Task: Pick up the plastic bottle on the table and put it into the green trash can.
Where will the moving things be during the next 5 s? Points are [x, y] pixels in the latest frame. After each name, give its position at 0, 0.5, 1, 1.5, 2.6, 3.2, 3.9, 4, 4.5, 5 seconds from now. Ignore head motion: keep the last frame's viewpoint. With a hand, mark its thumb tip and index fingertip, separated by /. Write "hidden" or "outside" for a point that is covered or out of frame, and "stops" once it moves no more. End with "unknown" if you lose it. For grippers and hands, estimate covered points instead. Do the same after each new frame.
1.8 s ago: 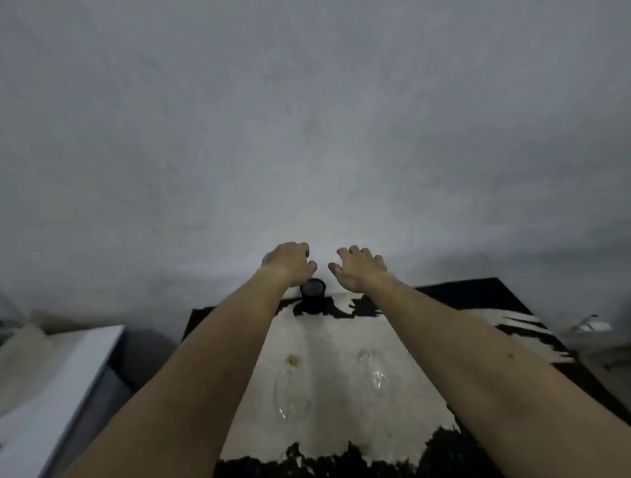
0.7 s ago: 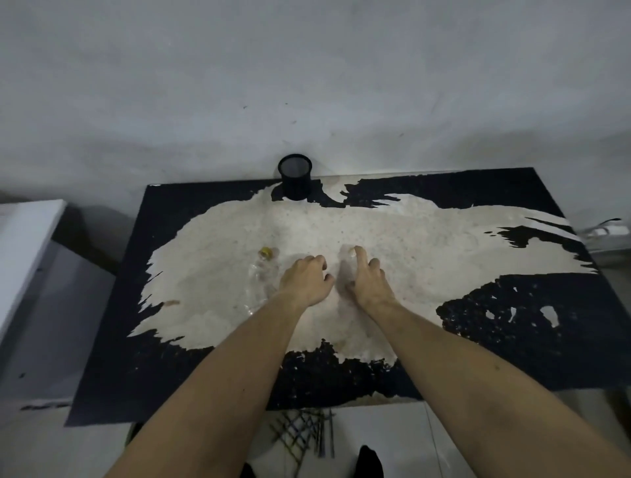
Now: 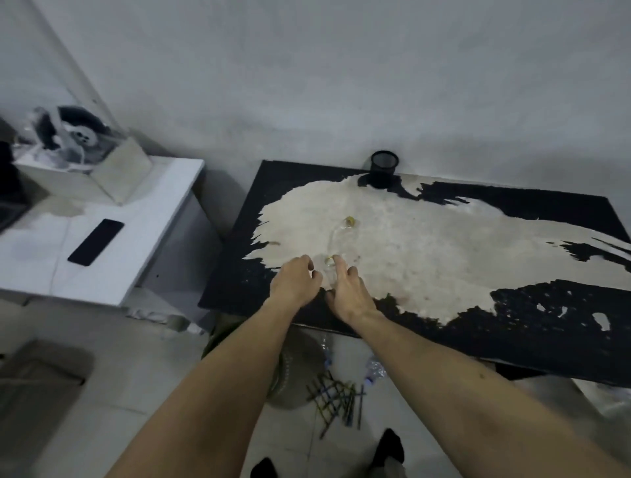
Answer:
clear plastic bottle: [330, 275] [225, 349] [238, 364] [250, 363] hidden hidden hidden hidden hidden hidden
clear plastic bottle with yellow cap: [342, 239] [342, 239] [342, 239] [342, 239] [342, 239] [342, 239] [332, 246] [321, 249] [224, 332] [245, 357]
left hand: [317, 271]/[312, 268] [207, 336]/[202, 338] [216, 368]/[204, 358] [222, 367]/[204, 352] [195, 325]/[170, 309] [327, 245]/[311, 233] [336, 243]/[329, 245] [324, 246]/[316, 247] [225, 335]/[218, 331] [247, 357]/[240, 357]
right hand: [328, 294]/[333, 258] [225, 372]/[228, 335] [241, 380]/[239, 355] [249, 375]/[250, 353] [229, 343]/[224, 324] [357, 244]/[357, 231] [359, 268]/[361, 253] [347, 271]/[350, 255] [240, 338]/[242, 324] [266, 358]/[269, 345]

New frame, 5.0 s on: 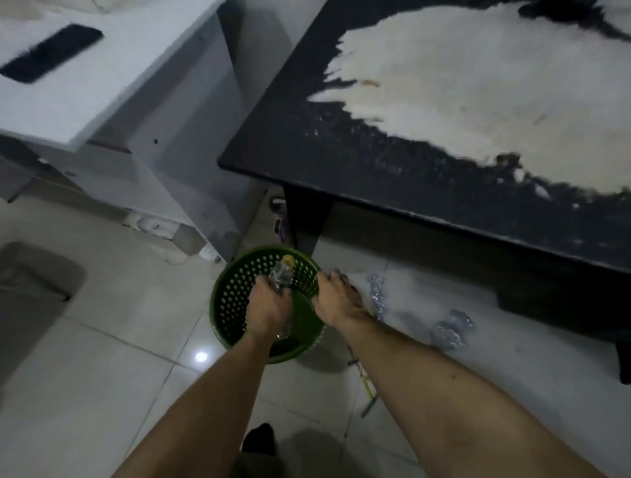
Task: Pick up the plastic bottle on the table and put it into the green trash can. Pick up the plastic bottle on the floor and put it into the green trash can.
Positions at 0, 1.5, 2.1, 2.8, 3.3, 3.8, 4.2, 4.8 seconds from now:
wide crushed bottle with blue cap: [452, 330] [452, 330] [455, 330] [437, 304] [362, 263] [281, 280] [275, 295] [289, 323]
left hand: [287, 287]/[275, 285] [375, 264]/[370, 263] [431, 318]/[424, 313] [412, 305]/[406, 299] [346, 273]/[337, 268] [250, 290]/[232, 282] [237, 302]/[217, 288] [290, 273]/[275, 263]
right hand: [315, 294]/[320, 276] [386, 288]/[389, 283] [442, 325]/[464, 327] [419, 315]/[443, 304] [345, 284]/[367, 255] [281, 308]/[282, 273] [273, 320]/[278, 289] [308, 278]/[316, 259]

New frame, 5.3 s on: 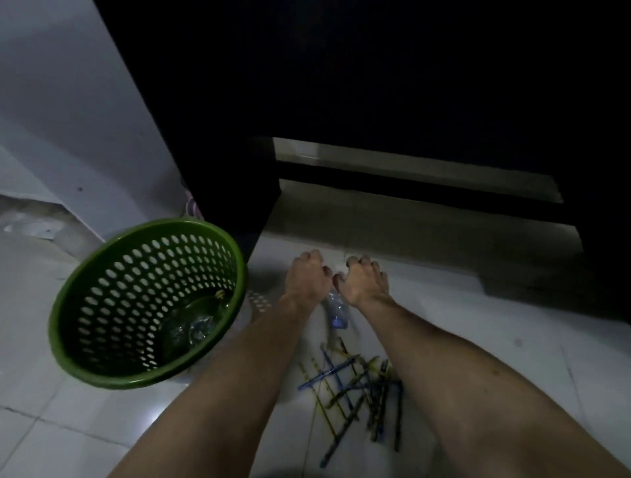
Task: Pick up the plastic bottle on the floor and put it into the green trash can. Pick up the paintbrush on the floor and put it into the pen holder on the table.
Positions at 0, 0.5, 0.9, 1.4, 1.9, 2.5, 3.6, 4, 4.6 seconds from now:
slim crushed bottle with blue cap: [336, 305] [336, 287] [328, 272] [249, 198] [173, 280] [191, 321] hidden hidden hidden
bunch of mostly blue paintbrushes: [380, 402] [380, 402] [380, 402] [380, 402] [380, 402] [380, 402] [380, 402] [391, 402] [405, 398]
bunch of yellow and blue paintbrushes: [333, 389] [333, 389] [333, 389] [333, 389] [333, 389] [333, 389] [333, 389] [343, 379] [349, 378]
left hand: [327, 266]/[319, 258] [351, 296]/[335, 279] [336, 285]/[325, 270] [262, 227]/[244, 208] [188, 284]/[170, 280] [211, 254]/[204, 248] [331, 371]/[332, 365] [343, 366]/[339, 362] [353, 384]/[346, 380]
right hand: [334, 273]/[349, 262] [352, 304]/[367, 294] [353, 300]/[368, 291] [273, 258]/[285, 249] [231, 273]/[242, 271] [227, 270]/[239, 269] [375, 393]/[375, 378] [399, 387]/[404, 380] [405, 396]/[409, 401]

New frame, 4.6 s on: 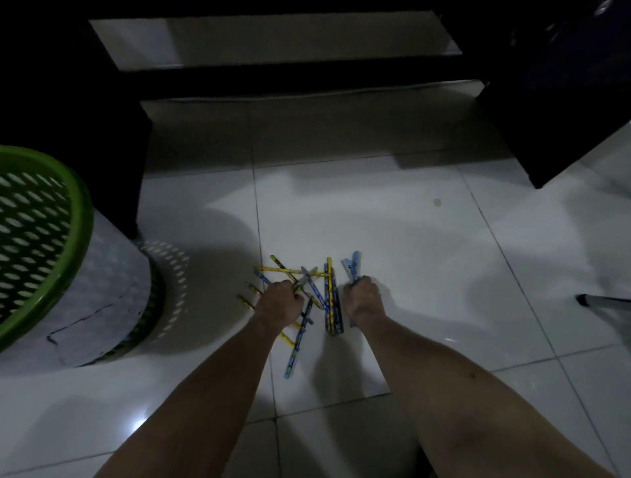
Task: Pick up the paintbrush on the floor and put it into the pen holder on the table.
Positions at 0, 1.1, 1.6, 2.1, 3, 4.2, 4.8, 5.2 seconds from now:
bunch of mostly blue paintbrushes: [352, 283] [306, 257] [348, 280] [336, 287] [350, 269] [338, 262] [344, 274] [341, 265]
bunch of yellow and blue paintbrushes: [295, 290] [250, 302] [262, 296] [271, 287] [280, 284] [288, 264] [307, 313] [294, 298]
left hand: [299, 292]/[292, 292] [260, 304]/[250, 313] [271, 290]/[257, 299] [277, 289]/[266, 295] [291, 291]/[277, 293] [293, 271]/[281, 272] [328, 324]/[310, 326] [299, 299]/[291, 304]
right hand: [353, 283]/[357, 287] [304, 262]/[311, 255] [344, 281]/[351, 289] [331, 289]/[341, 295] [356, 275]/[360, 277] [336, 272]/[346, 272] [339, 271]/[348, 278] [336, 267]/[342, 266]

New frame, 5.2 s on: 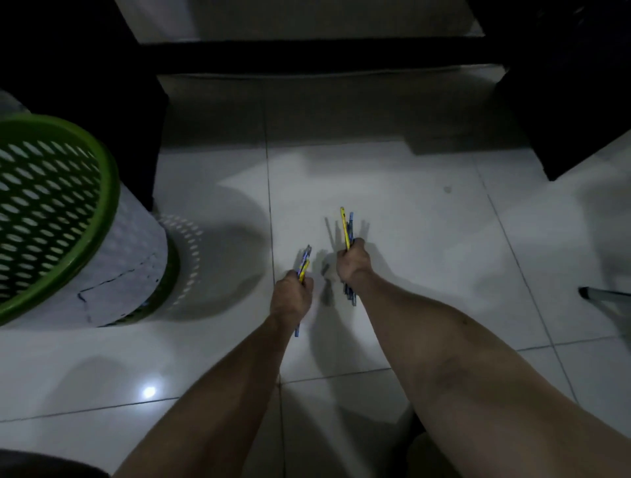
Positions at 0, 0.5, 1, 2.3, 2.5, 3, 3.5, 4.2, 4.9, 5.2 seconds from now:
left hand: [307, 277]/[299, 282] outside unknown
right hand: [343, 249]/[349, 249] outside/[268, 6] unknown

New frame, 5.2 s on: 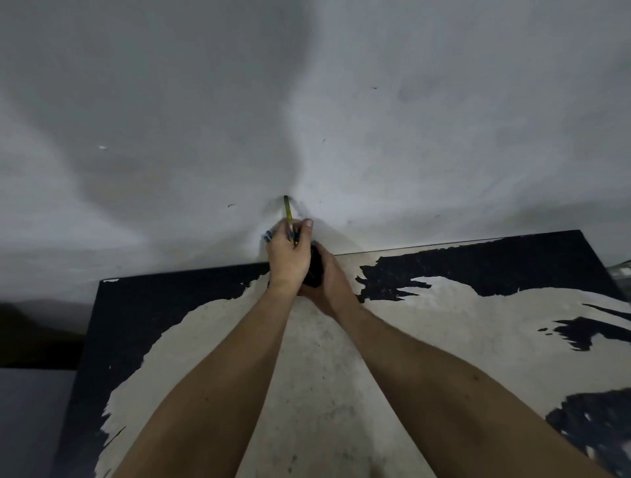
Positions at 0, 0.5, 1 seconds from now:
bunch of yellow and blue paintbrushes: [293, 232] [316, 262] [316, 262]
left hand: [311, 217]/[310, 227] [300, 225]/[303, 228] [265, 207]/[270, 204]
right hand: [282, 285]/[299, 250] [284, 291]/[301, 257] [305, 277]/[359, 229]

